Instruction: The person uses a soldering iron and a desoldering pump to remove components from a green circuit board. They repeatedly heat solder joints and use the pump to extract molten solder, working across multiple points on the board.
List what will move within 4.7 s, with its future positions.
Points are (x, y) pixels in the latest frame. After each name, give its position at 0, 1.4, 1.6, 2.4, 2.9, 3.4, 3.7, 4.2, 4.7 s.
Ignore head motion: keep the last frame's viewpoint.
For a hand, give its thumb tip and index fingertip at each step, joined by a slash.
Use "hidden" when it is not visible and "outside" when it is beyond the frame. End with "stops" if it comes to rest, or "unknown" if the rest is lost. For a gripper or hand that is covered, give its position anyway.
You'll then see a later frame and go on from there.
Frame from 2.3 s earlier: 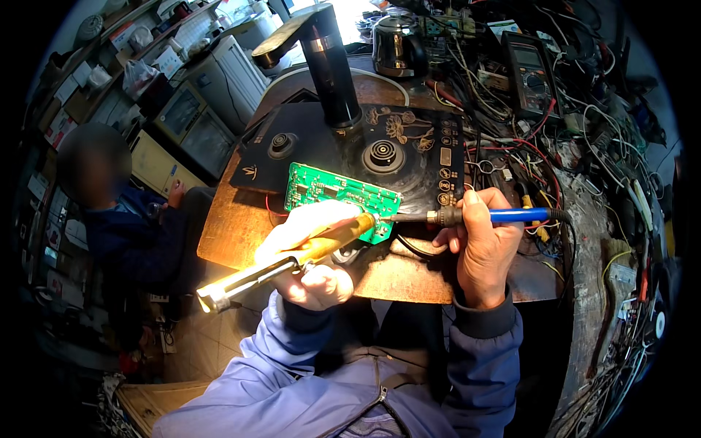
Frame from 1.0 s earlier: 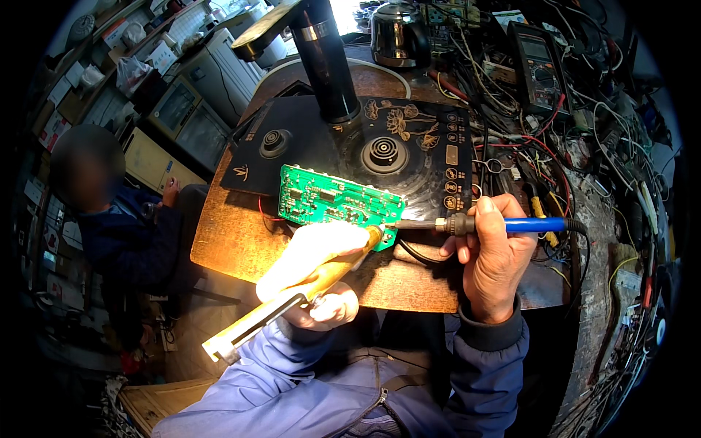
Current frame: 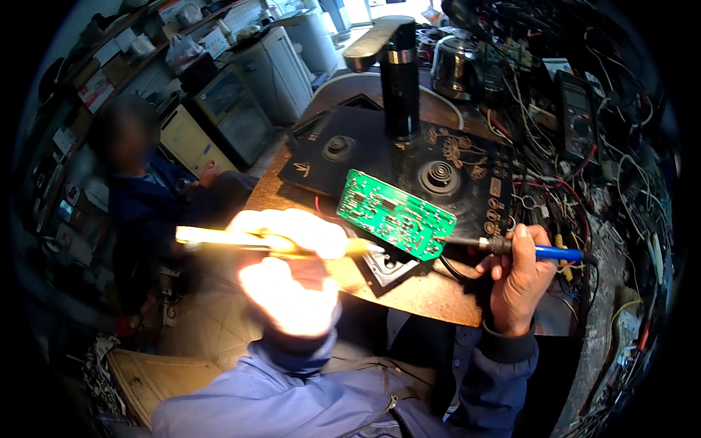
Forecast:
blue-handled soldering iron: (509, 247) (504, 246) (505, 246) (509, 247) (506, 246) (507, 246) (507, 246) (524, 246) (515, 231)
gold desoldering pump: (276, 243) (272, 235) (269, 234) (329, 222) (349, 244) (356, 246) (358, 245) (375, 276) (332, 199)
left hand: (267, 266)/(270, 212) (275, 237)/(263, 209) (285, 238)/(277, 217) (355, 254)/(362, 204) (379, 266)/(390, 228) (392, 267)/(392, 225) (392, 266)/(399, 225) (419, 281)/(422, 253) (323, 200)/(347, 181)
right hand: (523, 225)/(515, 243) (519, 223)/(510, 240) (519, 224)/(510, 241) (518, 225)/(511, 242) (517, 224)/(510, 241) (518, 225)/(510, 243) (519, 225)/(511, 246) (545, 227)/(530, 244) (516, 233)/(515, 208)

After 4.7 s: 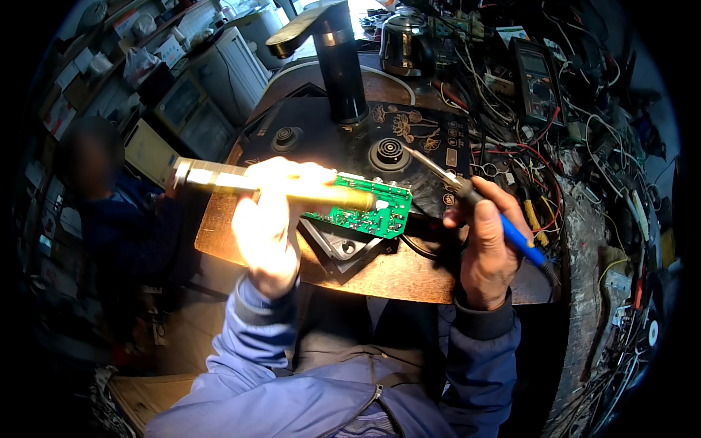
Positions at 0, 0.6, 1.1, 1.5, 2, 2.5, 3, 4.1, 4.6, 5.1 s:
blue-handled soldering iron: (479, 201) (483, 225) (487, 223) (482, 223) (483, 230) (486, 228) (481, 226) (482, 224) (475, 222) (475, 221)
gold desoldering pump: (277, 187) (318, 141) (326, 142) (337, 109) (357, 134) (331, 136) (352, 143) (313, 145) (288, 260) (287, 235)
left hand: (267, 190)/(292, 168) (308, 135)/(336, 132) (317, 133)/(345, 134) (320, 85)/(357, 98) (357, 125)/(376, 130) (343, 145)/(349, 131) (360, 149)/(369, 146) (336, 175)/(337, 142) (332, 264)/(304, 216) (289, 245)/(298, 201)
right hand: (479, 203)/(476, 178) (499, 208)/(482, 216) (501, 205)/(484, 214) (496, 205)/(483, 214) (497, 210)/(486, 219) (502, 207)/(495, 212) (496, 206)/(490, 214) (492, 203)/(488, 212) (488, 200)/(483, 214) (485, 198)/(482, 216)

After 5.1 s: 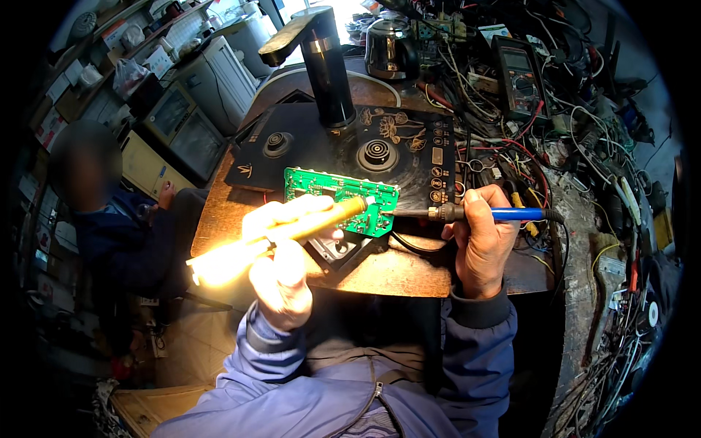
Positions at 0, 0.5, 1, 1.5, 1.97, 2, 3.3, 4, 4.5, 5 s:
gold desoldering pump: (282, 235) (289, 193) (279, 214) (308, 264) (311, 260) (311, 258) (201, 272) (263, 228) (279, 213) (308, 277)
left hand: (284, 245)/(290, 203) (282, 195)/(296, 173) (273, 220)/(287, 188) (347, 266)/(329, 232) (348, 259)/(330, 231) (349, 259)/(331, 231) (173, 268)/(192, 279) (289, 253)/(273, 224) (326, 223)/(295, 207) (365, 317)/(316, 297)

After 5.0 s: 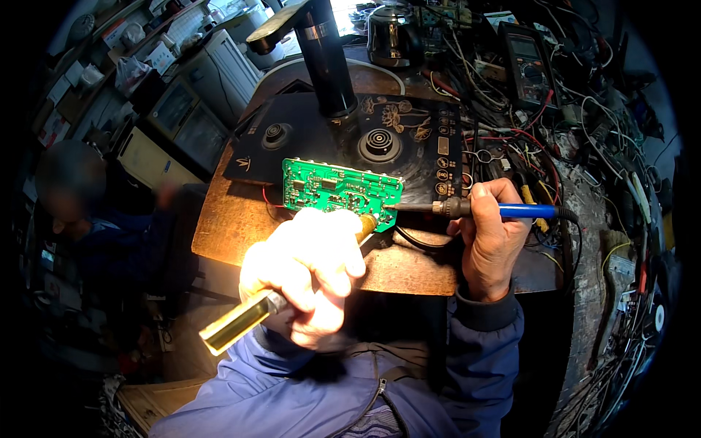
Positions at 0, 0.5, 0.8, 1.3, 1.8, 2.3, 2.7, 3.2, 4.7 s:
blue-handled soldering iron: (468, 208) (468, 208) (467, 207) (468, 208) (491, 204) (490, 204) (496, 202) (500, 198) (489, 208)
gold desoldering pump: (298, 279) (304, 265) (309, 262) (313, 260) (330, 263) (237, 224) (239, 239) (206, 232) (232, 223)
left hand: (359, 323)/(308, 301) (365, 298)/(318, 282) (372, 288)/(322, 276) (377, 291)/(322, 272) (381, 248)/(360, 267) (178, 199)/(217, 182) (181, 195)/(218, 227) (149, 201)/(193, 235) (235, 214)/(232, 191)
right hand: (479, 185)/(475, 203) (477, 185)/(472, 200) (478, 186)/(473, 201) (480, 183)/(476, 201) (506, 183)/(498, 200) (505, 182)/(498, 196) (512, 180)/(503, 198) (516, 178)/(506, 190) (506, 186)/(498, 201)

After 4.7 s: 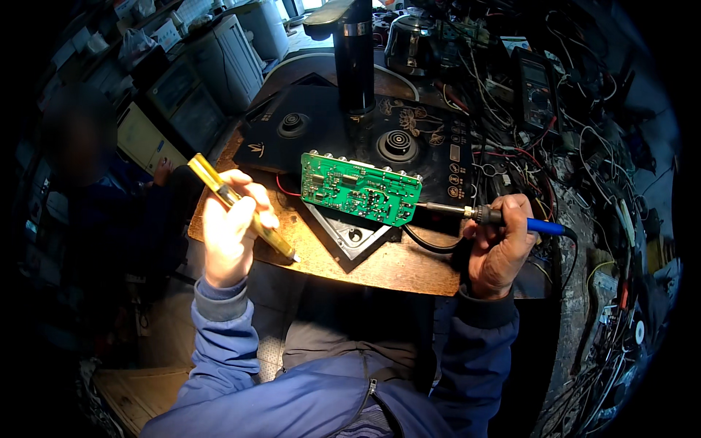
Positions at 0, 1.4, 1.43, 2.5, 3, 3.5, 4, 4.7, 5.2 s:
blue-handled soldering iron: (494, 217) (491, 218) (491, 219) (478, 223) stops
gold desoldering pump: (243, 209) (329, 183) (329, 184) (321, 203) (260, 198) (273, 263) (245, 219) (222, 221) (268, 231)
left hand: (248, 200)/(246, 176) (361, 209)/(371, 161) (361, 210)/(371, 161) (352, 212)/(361, 175) (253, 185)/(294, 197) (254, 246)/(271, 246) (234, 217)/(247, 190) (229, 234)/(244, 218) (299, 253)/(304, 230)
right hand: (512, 198)/(503, 212) (505, 200)/(498, 211) (505, 200)/(498, 211) (490, 204)/(488, 216) stops

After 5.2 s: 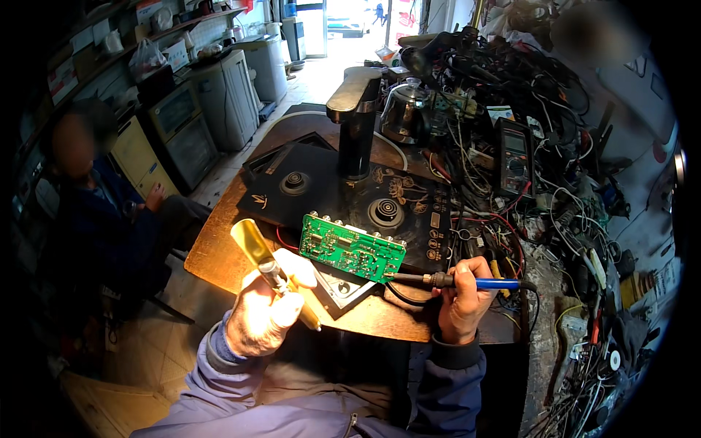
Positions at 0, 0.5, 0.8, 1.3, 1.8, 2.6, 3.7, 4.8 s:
gold desoldering pump: (276, 278) (294, 283) (306, 275) (297, 283) (313, 253) (331, 326) (339, 333) (343, 332)
left hand: (303, 299)/(306, 280) (307, 301)/(317, 273) (318, 298)/(325, 262) (313, 308)/(316, 264) (327, 277)/(337, 252) (365, 330)/(358, 302) (368, 347)/(354, 321) (369, 344)/(359, 317)

